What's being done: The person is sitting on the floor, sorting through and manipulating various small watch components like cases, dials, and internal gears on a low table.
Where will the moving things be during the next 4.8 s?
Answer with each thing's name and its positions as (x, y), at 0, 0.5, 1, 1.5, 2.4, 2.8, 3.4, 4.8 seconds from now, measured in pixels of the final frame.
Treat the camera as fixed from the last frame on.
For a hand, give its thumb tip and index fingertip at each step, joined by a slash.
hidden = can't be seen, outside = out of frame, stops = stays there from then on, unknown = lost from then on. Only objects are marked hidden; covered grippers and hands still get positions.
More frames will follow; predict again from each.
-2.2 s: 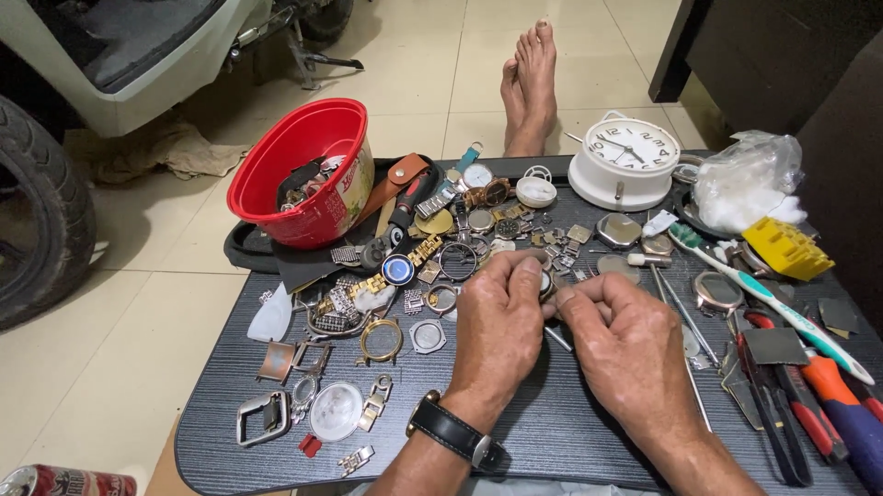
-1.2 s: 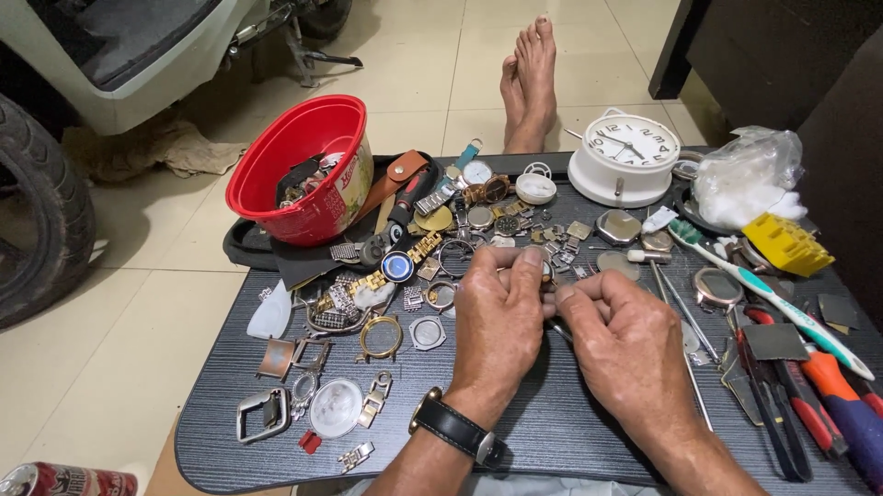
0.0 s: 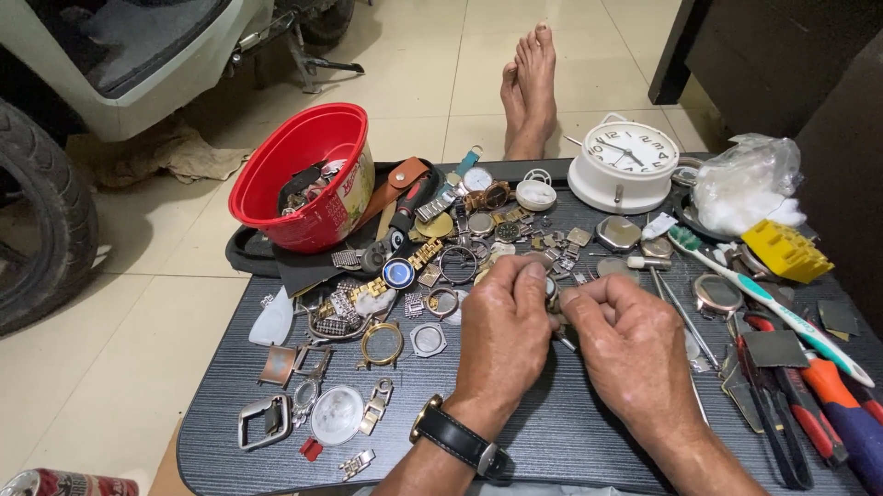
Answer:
left hand: (542, 273)/(551, 267) (540, 263)/(527, 248) (538, 272)/(548, 257) (543, 268)/(540, 264) (542, 267)/(543, 269) (544, 274)/(550, 272) (543, 270)/(546, 270) (549, 282)/(563, 251)
right hand: (572, 302)/(572, 321) (570, 306)/(567, 327) (571, 303)/(570, 322) (577, 300)/(574, 318) (563, 311)/(565, 328) (566, 300)/(566, 316) (570, 297)/(572, 317) (585, 288)/(583, 290)

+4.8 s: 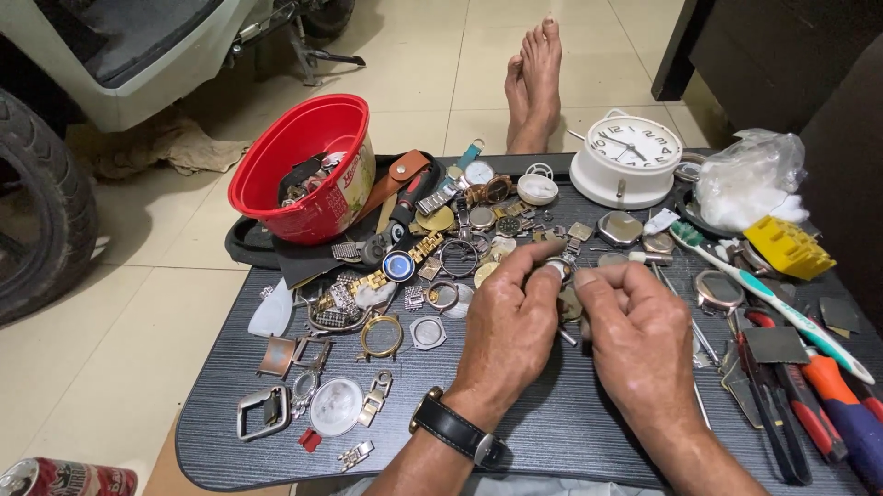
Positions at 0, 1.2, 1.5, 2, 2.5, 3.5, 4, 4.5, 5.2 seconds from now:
small round silver watch case: (559, 269) (553, 270) (553, 268) (550, 268) (557, 288) (563, 269) (557, 283) (556, 269) (558, 275)
left hand: (549, 276)/(563, 246) (538, 261)/(555, 265) (553, 278)/(555, 251) (551, 274)/(551, 254) (545, 262)/(552, 285) (573, 283)/(571, 250) (545, 258)/(559, 282) (567, 285)/(554, 261) (549, 277)/(564, 258)
right hand: (585, 282)/(582, 284) (582, 285)/(577, 290) (579, 287)/(575, 299) (580, 289)/(576, 306) (579, 290)/(571, 268) (584, 262)/(573, 289) (577, 266)/(578, 318) (582, 264)/(572, 309) (576, 270)/(580, 318)

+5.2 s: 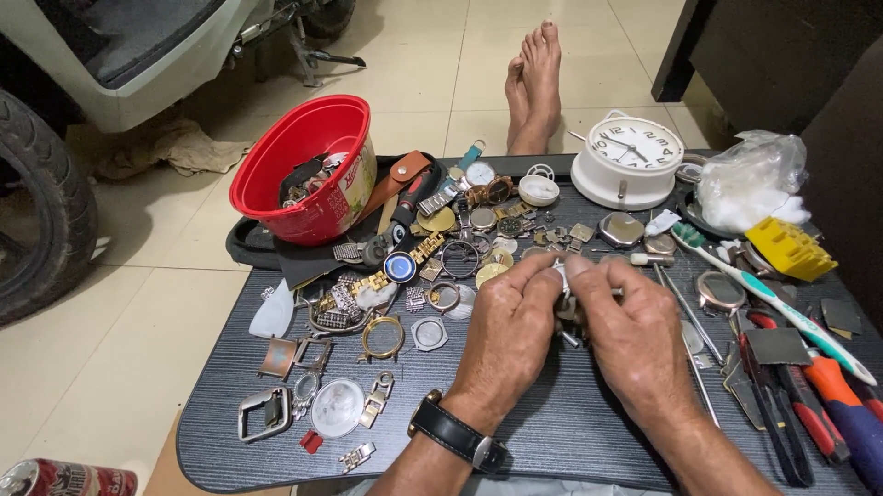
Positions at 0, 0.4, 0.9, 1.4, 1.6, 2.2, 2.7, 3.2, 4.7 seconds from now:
left hand: (552, 277)/(566, 257) (554, 273)/(575, 261) (546, 269)/(554, 258) (546, 269)/(557, 256) (546, 270)/(556, 259) (559, 269)/(553, 261) (466, 204)/(446, 214) (447, 196)/(445, 200) (436, 191)/(434, 163)
right hand: (579, 269)/(582, 318) (576, 272)/(575, 318) (601, 280)/(610, 239) (576, 290)/(571, 286) (576, 290)/(568, 286) (589, 277)/(580, 270) (591, 283)/(591, 268) (586, 283)/(588, 272) (582, 285)/(584, 274)

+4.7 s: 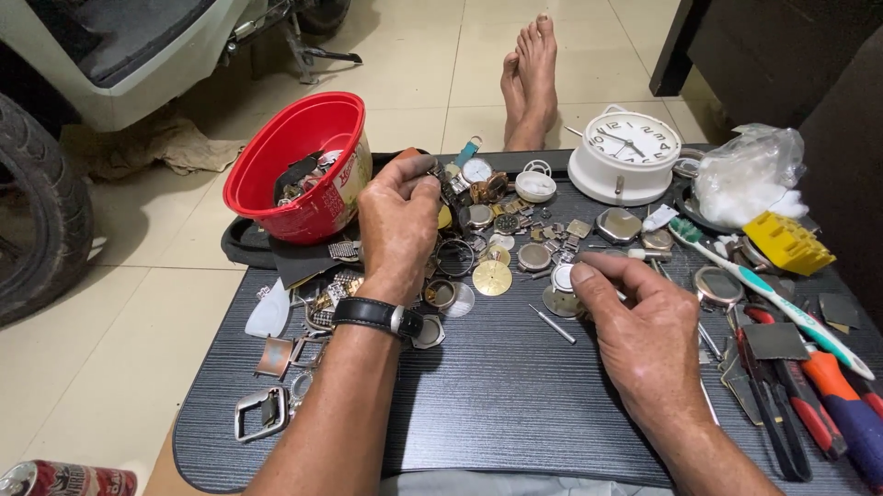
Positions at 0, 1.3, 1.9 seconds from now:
silver metal link watch band: (421, 183) (441, 196) (441, 196)
left hand: (430, 188)/(428, 160) (512, 219)/(511, 219) (534, 258)/(539, 271)
right hand: (578, 281)/(580, 270) (578, 280)/(578, 270) (565, 289)/(562, 287)

